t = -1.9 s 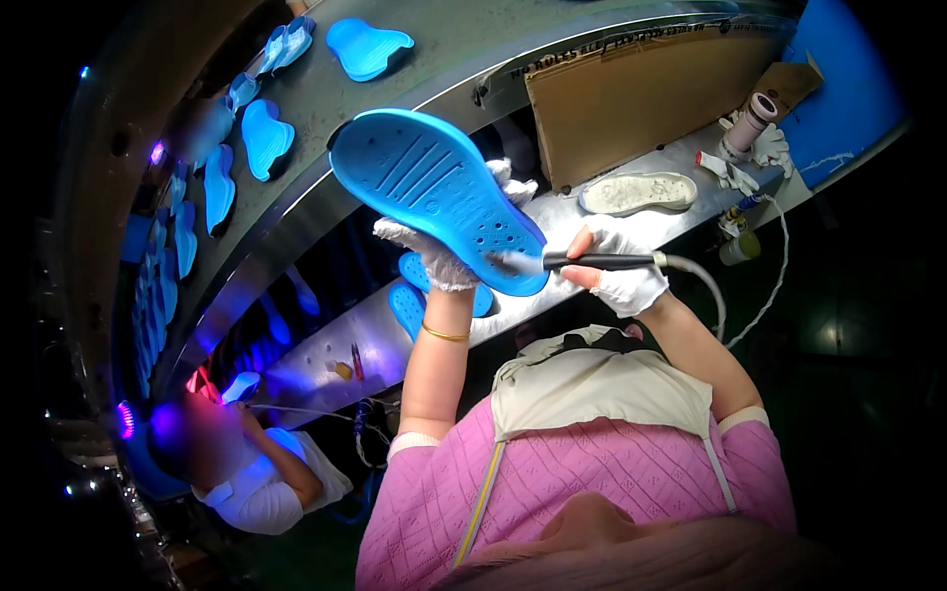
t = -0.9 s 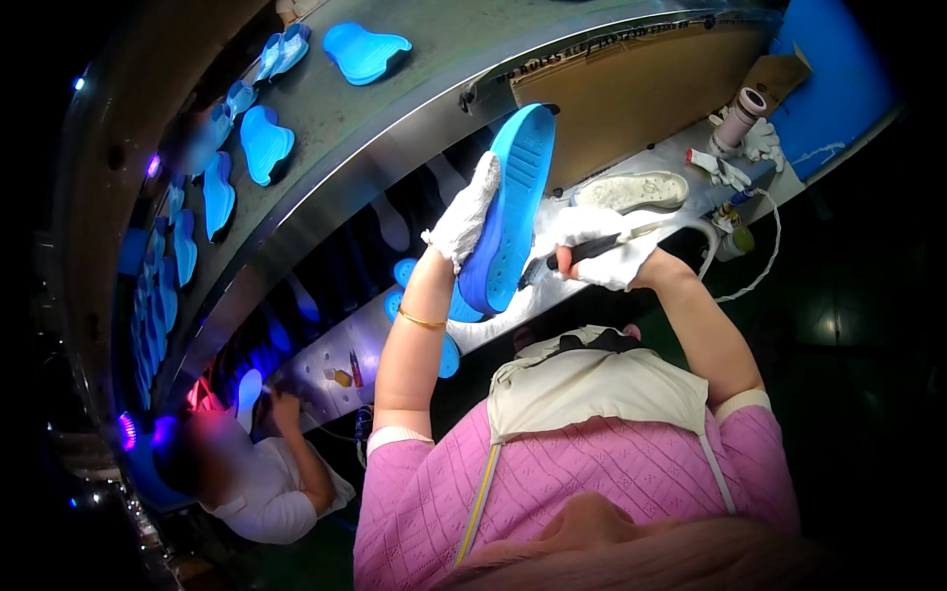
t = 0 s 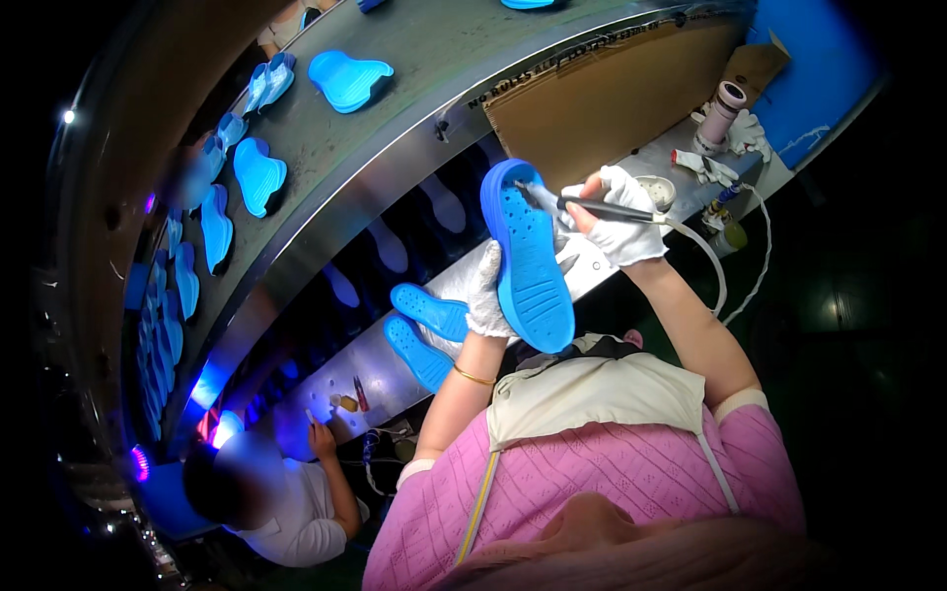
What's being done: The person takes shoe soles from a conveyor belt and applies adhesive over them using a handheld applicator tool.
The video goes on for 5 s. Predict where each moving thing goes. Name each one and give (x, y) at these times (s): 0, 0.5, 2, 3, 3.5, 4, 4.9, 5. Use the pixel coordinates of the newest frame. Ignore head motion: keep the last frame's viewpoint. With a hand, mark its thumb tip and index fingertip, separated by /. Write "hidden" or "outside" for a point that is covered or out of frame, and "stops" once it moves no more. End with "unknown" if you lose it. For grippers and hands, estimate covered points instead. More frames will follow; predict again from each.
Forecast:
black adhesive applicator brush with hose: (604, 210) (557, 268) (555, 324) (559, 306) (580, 273) (567, 318) (573, 250) (565, 288)
blue shoe sole: (527, 259) (508, 253) (458, 219) (503, 226) (536, 259) (482, 217) (498, 243) (483, 237)
left hand: (488, 245)/(536, 224) (457, 238)/(502, 219) (411, 251)/(474, 200) (446, 198)/(495, 201) (490, 209)/(520, 229) (429, 224)/(500, 196) (447, 248)/(514, 229) (436, 245)/(493, 224)
right hand: (566, 210)/(579, 197) (534, 262)/(534, 249) (530, 331)/(531, 318) (540, 322)/(532, 316) (562, 303)/(558, 300) (532, 339)/(528, 325) (542, 252)/(543, 241) (539, 300)/(537, 291)

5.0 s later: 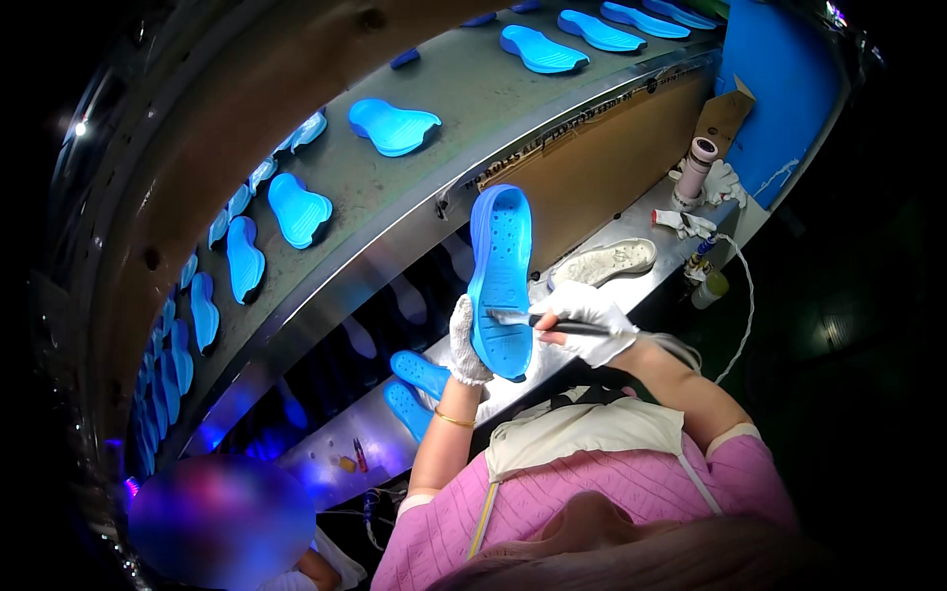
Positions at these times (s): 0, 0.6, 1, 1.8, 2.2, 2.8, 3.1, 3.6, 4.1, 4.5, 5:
black adhesive applicator brush with hose: (568, 325) (636, 263) (639, 279) (601, 284) (546, 287) (544, 361) (576, 364) (552, 388) (569, 348) (577, 346) (568, 331)
blue shoe sole: (502, 284) (462, 121) (480, 82) (480, 82) (480, 82) (480, 82) (480, 82) (480, 82) (480, 82) hidden hidden
blue shoe sole: (392, 127) (392, 127) (392, 127) (436, 365) (504, 354) (489, 363) (502, 375) (448, 328) (417, 313) (482, 288) (494, 299)
left hand: (458, 295)/(504, 279) (412, 127)/(473, 114) (457, 127)/(434, 94) (319, 272)/(365, 317) (421, 318)/(479, 284) (412, 324)/(477, 295) (428, 354)/(506, 322) (397, 347)/(475, 290) (367, 356)/(439, 270) (427, 313)/(496, 270) (480, 257)/(505, 264)
right hand: (547, 337)/(546, 327) (605, 264)/(612, 258) (610, 282)/(616, 272) (566, 289)/(576, 275) (511, 297)/(516, 282) (516, 374)/(513, 359) (543, 376)/(543, 369) (532, 401)/(530, 390) (544, 367)/(545, 351) (561, 380)/(555, 367) (552, 358)/(551, 349)

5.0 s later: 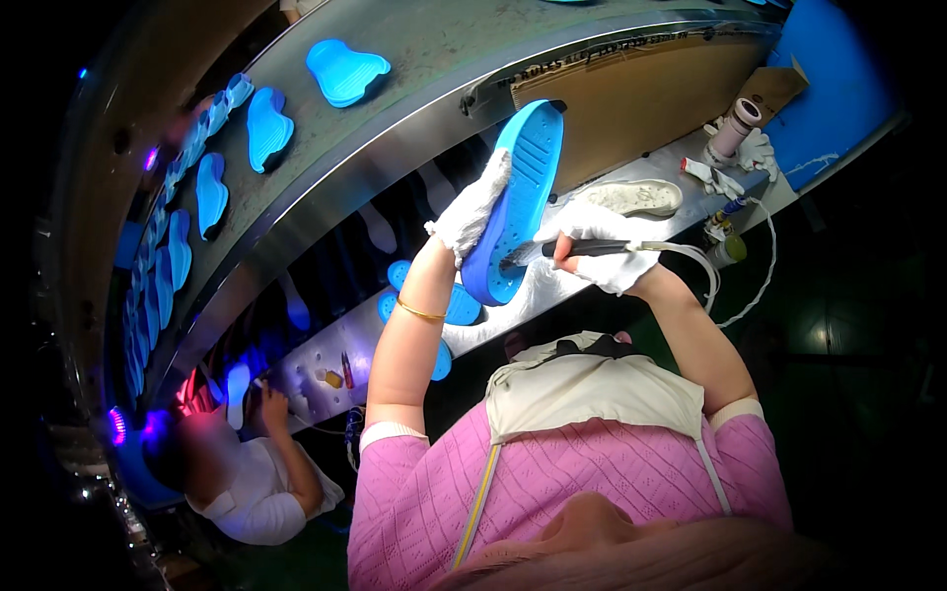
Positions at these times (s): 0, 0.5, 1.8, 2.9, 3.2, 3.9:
black adhesive applicator brush with hose: (586, 247) (613, 238) (581, 272) (599, 285) (609, 260) (573, 285)
blue shoe sole: (513, 202) (496, 194) (511, 226) (496, 172) (487, 170) (524, 184)
left hand: (506, 157)/(529, 171) (468, 160)/(500, 171) (451, 209)/(507, 185) (443, 218)/(509, 167) (427, 212)/(492, 165) (459, 173)/(528, 175)
right hand: (565, 271)/(567, 262) (583, 262)/(586, 251) (557, 277)/(556, 263) (566, 291)/(571, 280) (573, 268)/(572, 257) (548, 297)/(544, 289)

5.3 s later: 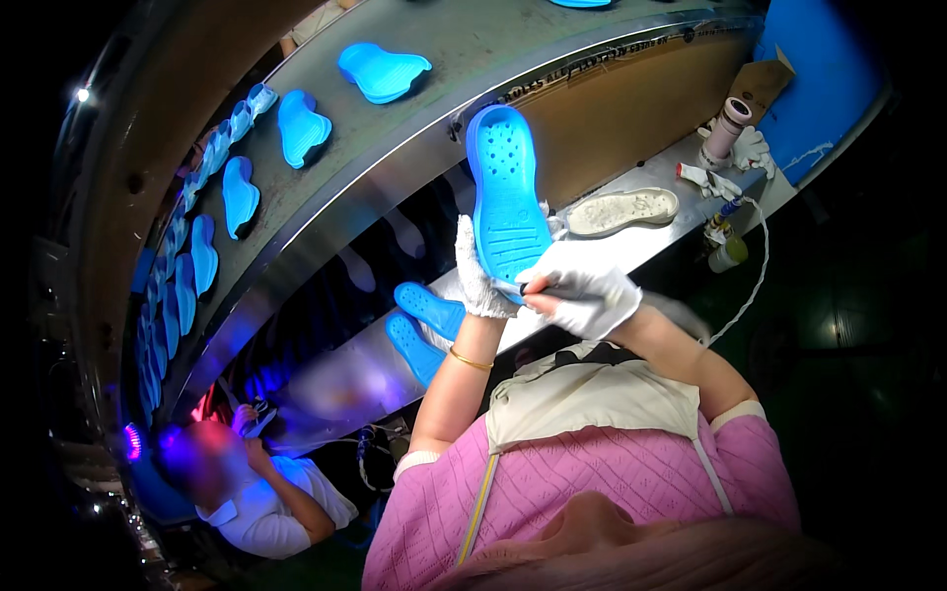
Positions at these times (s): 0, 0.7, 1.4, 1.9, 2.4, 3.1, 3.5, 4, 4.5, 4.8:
black adhesive applicator brush with hose: (559, 293) (567, 258) (648, 260) (675, 255) (667, 226) (568, 248) (533, 260) (540, 318) (569, 331) (547, 353)
blue shoe sole: (506, 199) (512, 237) (494, 192) (463, 4) (482, 17) stops
blue shoe sole: (382, 71) (382, 71) (382, 71) (382, 71) (382, 71) (485, 315) (514, 295) (489, 314) (488, 295) (436, 277)
left hand: (462, 217)/(522, 197) (462, 236)/(529, 223) (444, 192)/(516, 181) (486, 79)/(485, 50) (403, 146)/(395, 127) (407, 252)/(492, 231) (435, 259)/(485, 232) (413, 269)/(470, 245) (436, 301)/(498, 273) (381, 298)/(466, 240)
right hand: (535, 295)/(534, 285) (547, 248)/(552, 241) (619, 264)/(625, 258) (639, 247)/(655, 248) (641, 214)/(646, 208) (532, 259)/(539, 240) (502, 260)/(506, 241) (509, 326)/(508, 310) (541, 343)/(538, 335) (523, 364)/(521, 357)

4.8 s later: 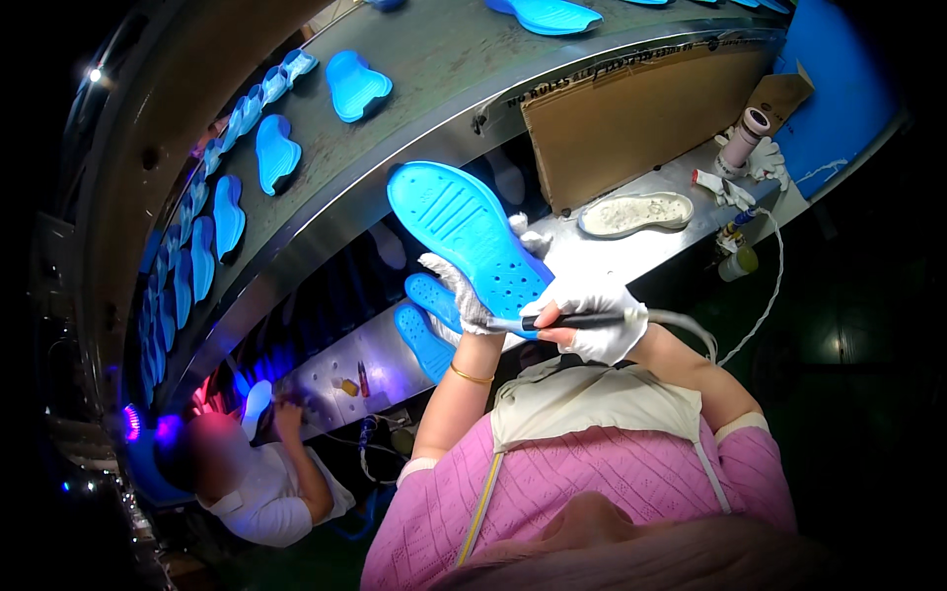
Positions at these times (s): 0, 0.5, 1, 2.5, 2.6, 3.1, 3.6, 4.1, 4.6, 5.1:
black adhesive applicator brush with hose: (574, 321) (597, 285) (585, 291) (598, 280) (612, 279) (586, 328) (623, 275) (602, 310) (594, 309) (609, 312)
blue shoe sole: (471, 244) (457, 229) (528, 224) (553, 281) (550, 278) (514, 257) (527, 250) (509, 218) (491, 210) (517, 210)
left hand: (415, 261)/(502, 211) (404, 262)/(491, 196) (496, 203)/(536, 207) (501, 246)/(557, 238) (493, 248)/(550, 232) (455, 239)/(516, 211) (453, 248)/(531, 213) (456, 258)/(513, 203) (433, 246)/(499, 187) (446, 222)/(520, 192)
right hand: (551, 330)/(549, 322) (564, 299)/(566, 288) (563, 307)/(560, 303) (572, 271)/(576, 255) (574, 283)/(581, 265) (566, 327)/(561, 318) (587, 282)/(587, 267) (568, 311)/(572, 299) (560, 324)/(560, 316) (573, 329)/(576, 310)

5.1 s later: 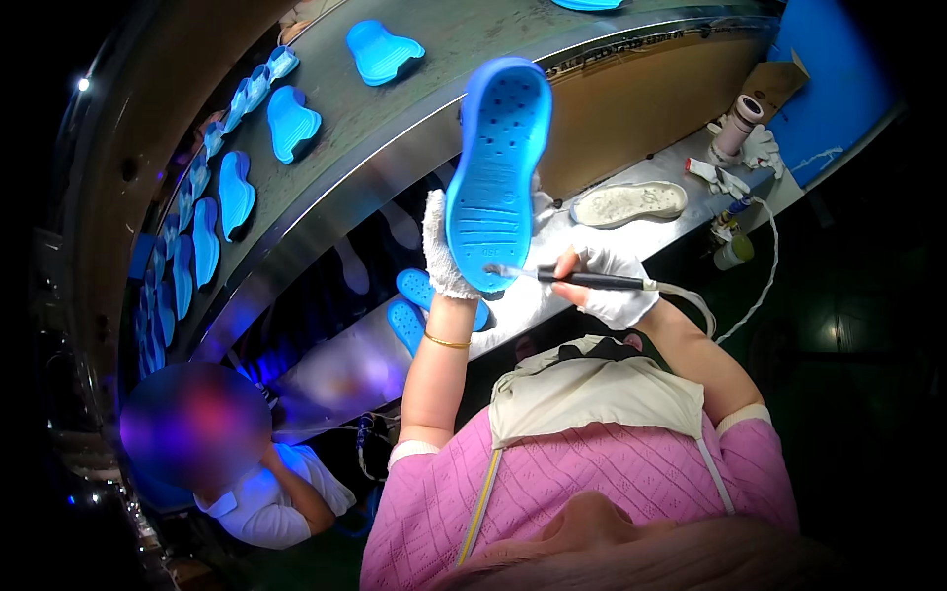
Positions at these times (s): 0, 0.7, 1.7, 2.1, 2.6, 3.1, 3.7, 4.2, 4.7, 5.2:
black adhesive applicator brush with hose: (592, 279) (592, 250) (634, 237) (665, 204) (682, 224) (633, 218) (638, 217) (553, 249) (567, 283) (591, 301)
blue shoe sole: (497, 174) (557, 217) (539, 203) (532, 169) (482, 5) outside stops
blue shoe sole: (382, 52) (382, 52) (382, 52) (382, 52) (382, 52) (425, 26) (523, 331) (517, 299) (475, 327) (485, 293)
left hand: (429, 189)/(503, 164) (517, 186)/(539, 206) (492, 203)/(539, 194) (470, 163)/(543, 157) (480, 63)/(484, 35) (409, 108)/(397, 88) (396, 227)/(490, 208) (436, 246)/(498, 216) (425, 248)/(488, 226) (453, 278)/(509, 256)
right hand: (556, 296)/(559, 277) (574, 282)/(570, 272) (604, 239)/(603, 236) (629, 210)/(636, 204) (648, 225)/(656, 212) (600, 225)/(605, 210) (595, 223)/(607, 211) (518, 254)/(523, 238) (530, 292)/(535, 274) (560, 313)/(555, 306)

